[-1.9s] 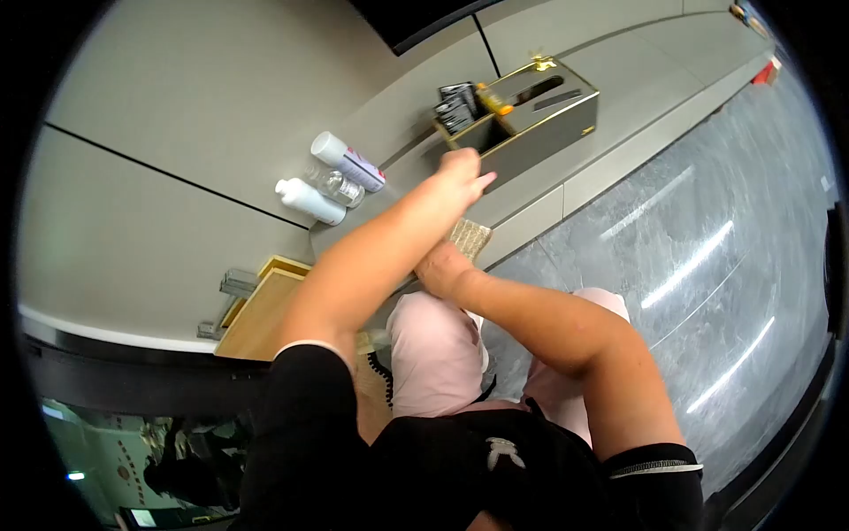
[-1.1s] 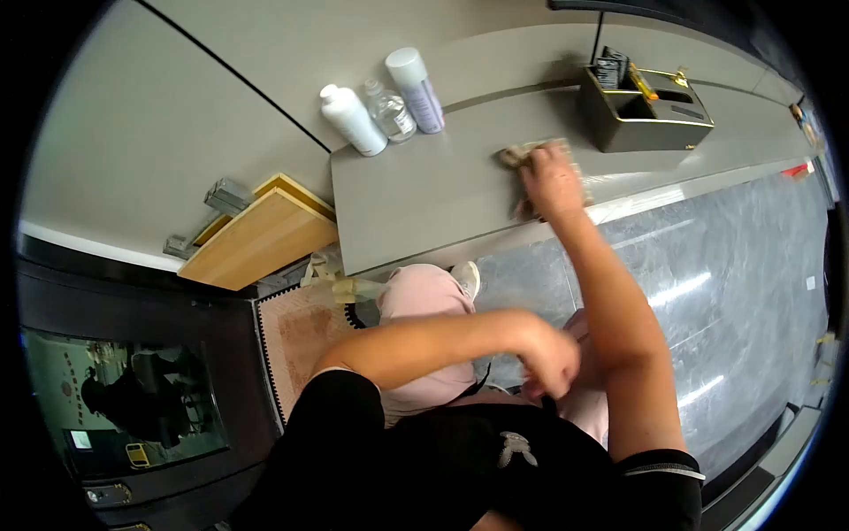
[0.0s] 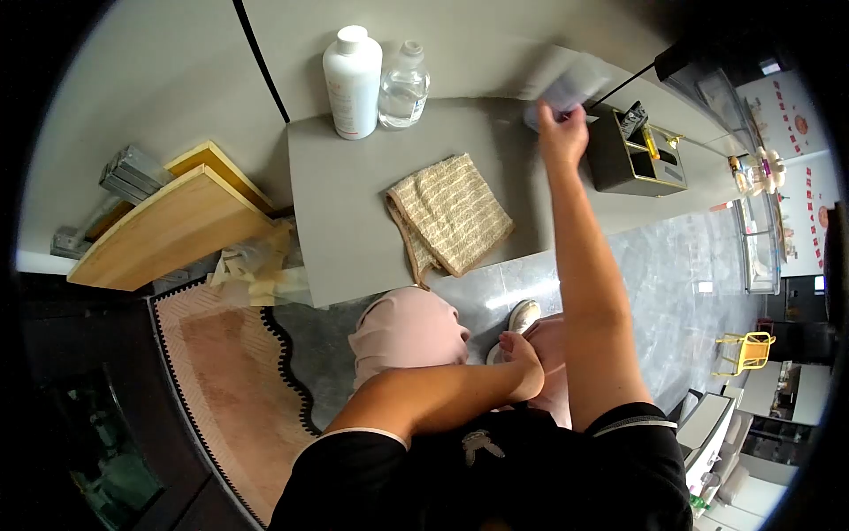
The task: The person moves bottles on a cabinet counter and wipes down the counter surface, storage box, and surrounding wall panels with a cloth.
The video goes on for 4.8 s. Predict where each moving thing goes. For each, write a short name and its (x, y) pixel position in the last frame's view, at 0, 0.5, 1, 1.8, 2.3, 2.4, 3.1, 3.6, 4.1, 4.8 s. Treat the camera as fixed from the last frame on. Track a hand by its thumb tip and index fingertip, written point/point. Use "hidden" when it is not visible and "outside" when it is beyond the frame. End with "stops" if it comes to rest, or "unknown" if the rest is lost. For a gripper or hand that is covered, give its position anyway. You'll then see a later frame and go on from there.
beige woven cloth: (450, 216) (450, 216) (450, 216) (450, 216) (450, 216) (450, 216) (450, 216) (492, 121) (360, 144) (483, 121)
lavender spray can: (566, 88) (593, 103) stops
clear plastic bottle: (403, 89) (403, 89) (418, 95) (587, 135) stops
white plastic bottle: (353, 84) (353, 84) (353, 84) (353, 84) (422, 91) (488, 108) (608, 166) stops
right hand: (541, 101)/(558, 102) (558, 118)/(599, 128) (397, 112)/(439, 77) (455, 124)/(507, 87) (393, 123)/(437, 85) (457, 131)/(499, 108) (554, 186)/(565, 173) (500, 106)/(522, 100) (326, 148)/(346, 111) (476, 117)/(494, 91)

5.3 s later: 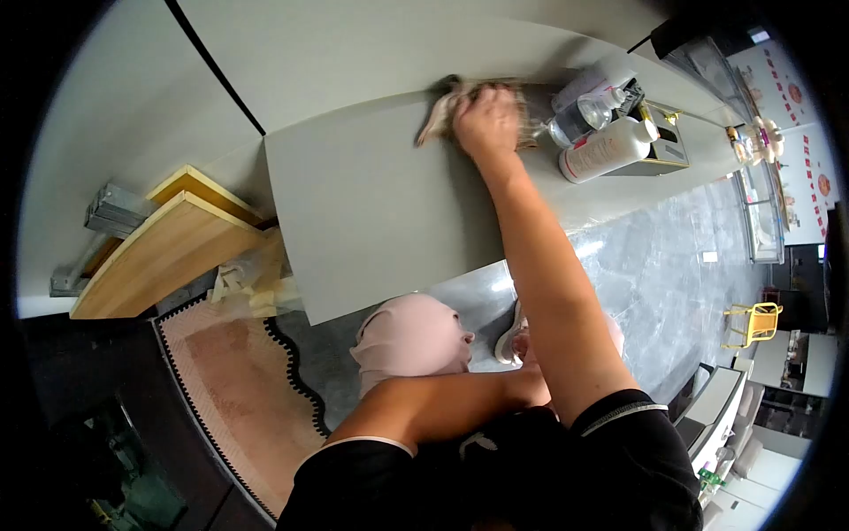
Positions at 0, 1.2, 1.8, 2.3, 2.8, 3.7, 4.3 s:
beige woven cloth: (471, 112) (292, 177) (302, 181) (295, 214) (324, 170) (418, 155) (475, 137)
right hand: (463, 100)/(486, 90) (265, 189)/(256, 152) (302, 175)/(289, 141) (282, 241)/(275, 223) (298, 168)/(297, 132) (415, 132)/(421, 99) (464, 112)/(484, 85)

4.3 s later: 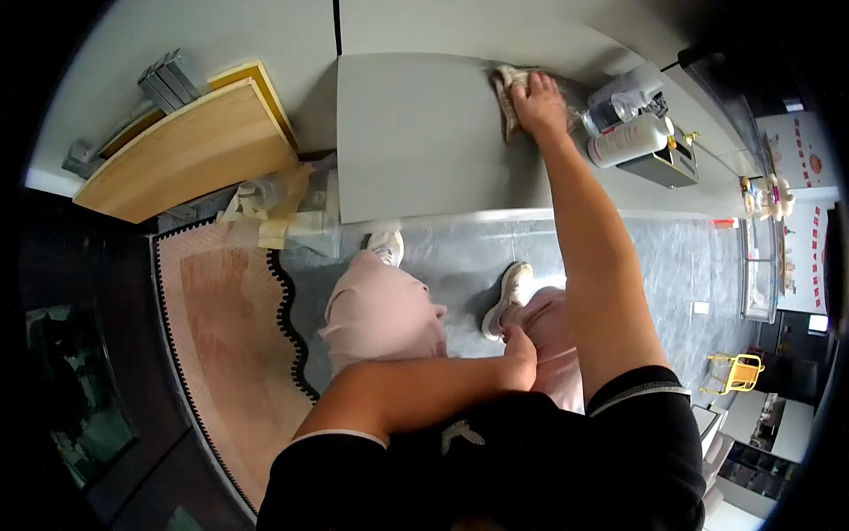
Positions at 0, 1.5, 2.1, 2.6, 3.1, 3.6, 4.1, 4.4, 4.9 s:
beige woven cloth: (525, 101) (384, 175) (373, 166) (364, 158) (359, 81) (340, 167) (348, 143) (341, 134) (345, 89)
left hand: (510, 375)/(511, 355) (509, 402)/(493, 401) outside (427, 163)/(375, 124) (395, 78)/(337, 66) (336, 156)/(350, 143) (335, 122)/(360, 132) (324, 106)/(356, 117) (341, 81)/(363, 79)
right hand: (516, 85)/(535, 70) (357, 170)/(368, 120) unknown

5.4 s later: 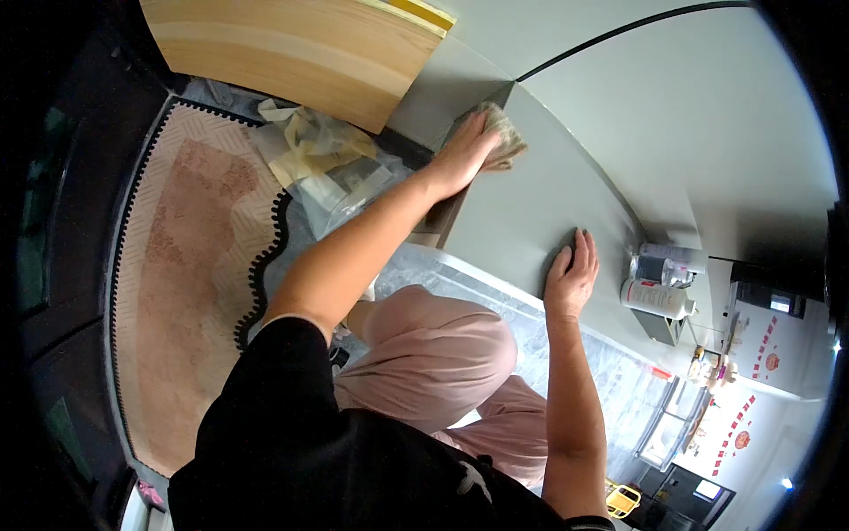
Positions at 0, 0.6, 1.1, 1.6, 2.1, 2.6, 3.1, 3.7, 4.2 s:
beige woven cloth: (495, 138) (461, 153) (424, 220) (405, 231) (483, 226) (512, 172) (535, 274) (592, 310) (539, 242)
left hand: (493, 131)/(498, 125) (467, 130)/(478, 139) (425, 192)/(447, 198) (404, 206)/(414, 211) (484, 231)/(492, 185) (540, 191)/(548, 155) (506, 313)/(492, 302) (444, 424)/(445, 417) (467, 431)/(464, 441)
right hand: (571, 249)/(581, 232) (568, 248)/(579, 233) (569, 247)/(580, 232) (568, 250)/(580, 234) (567, 249)/(578, 235) (570, 251)/(581, 238) (598, 257)/(597, 241) (585, 298)/(601, 291) (483, 220)/(507, 188)

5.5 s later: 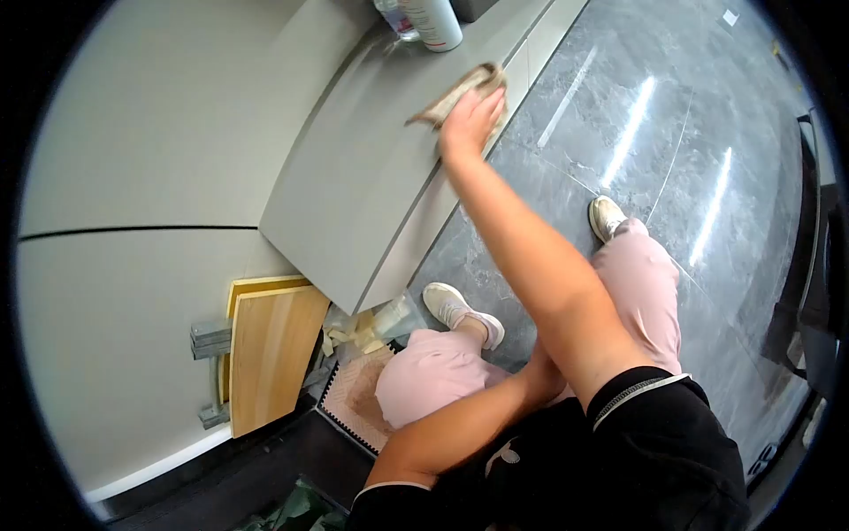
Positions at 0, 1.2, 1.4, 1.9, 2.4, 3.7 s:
beige woven cloth: (467, 102) (518, 91) (476, 160) (477, 157) (405, 281) (441, 217)
left hand: (583, 346)/(592, 331) (578, 344)/(579, 337) (581, 354)/(585, 344) (579, 356)/(583, 342) (571, 398)/(577, 388) (588, 361)/(591, 349)
right hand: (469, 90)/(501, 90) (496, 93)/(513, 79) (462, 165)/(486, 154) (458, 154)/(483, 146) (414, 266)/(412, 275) (421, 215)/(436, 215)

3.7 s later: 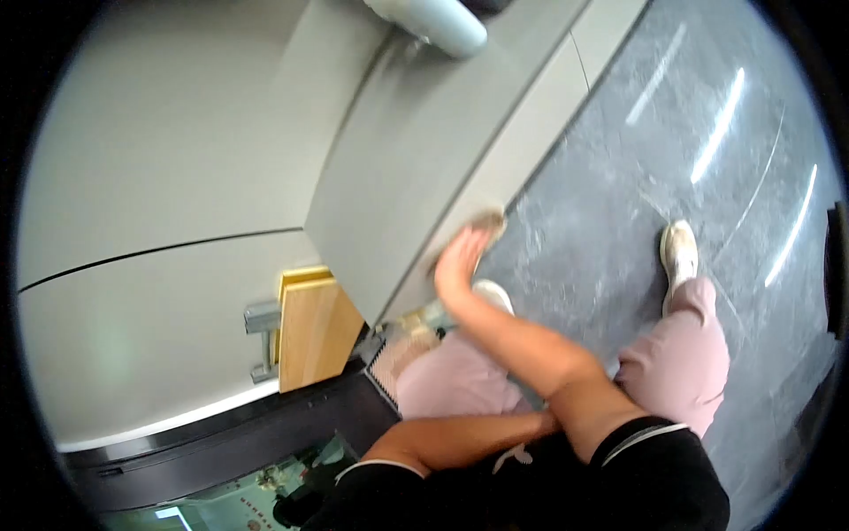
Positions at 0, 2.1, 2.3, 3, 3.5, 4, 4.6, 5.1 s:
beige woven cloth: (478, 236) (321, 209) (329, 174) (328, 130) (305, 187) (296, 174) (281, 121) (257, 131)
left hand: (602, 409)/(611, 396) (653, 307)/(661, 294) (617, 357)/(624, 338) (620, 346)/(627, 314) (554, 400)/(592, 357) (588, 389)/(616, 350) (584, 385)/(615, 354) (596, 376)/(623, 352)
right hand: (459, 230)/(480, 226) (320, 240)/(312, 224) (321, 213)/(316, 190) (322, 124)/(326, 111) (290, 195)/(298, 164) (277, 177)/(293, 149) (262, 132)/(271, 94) (242, 142)/(241, 106)

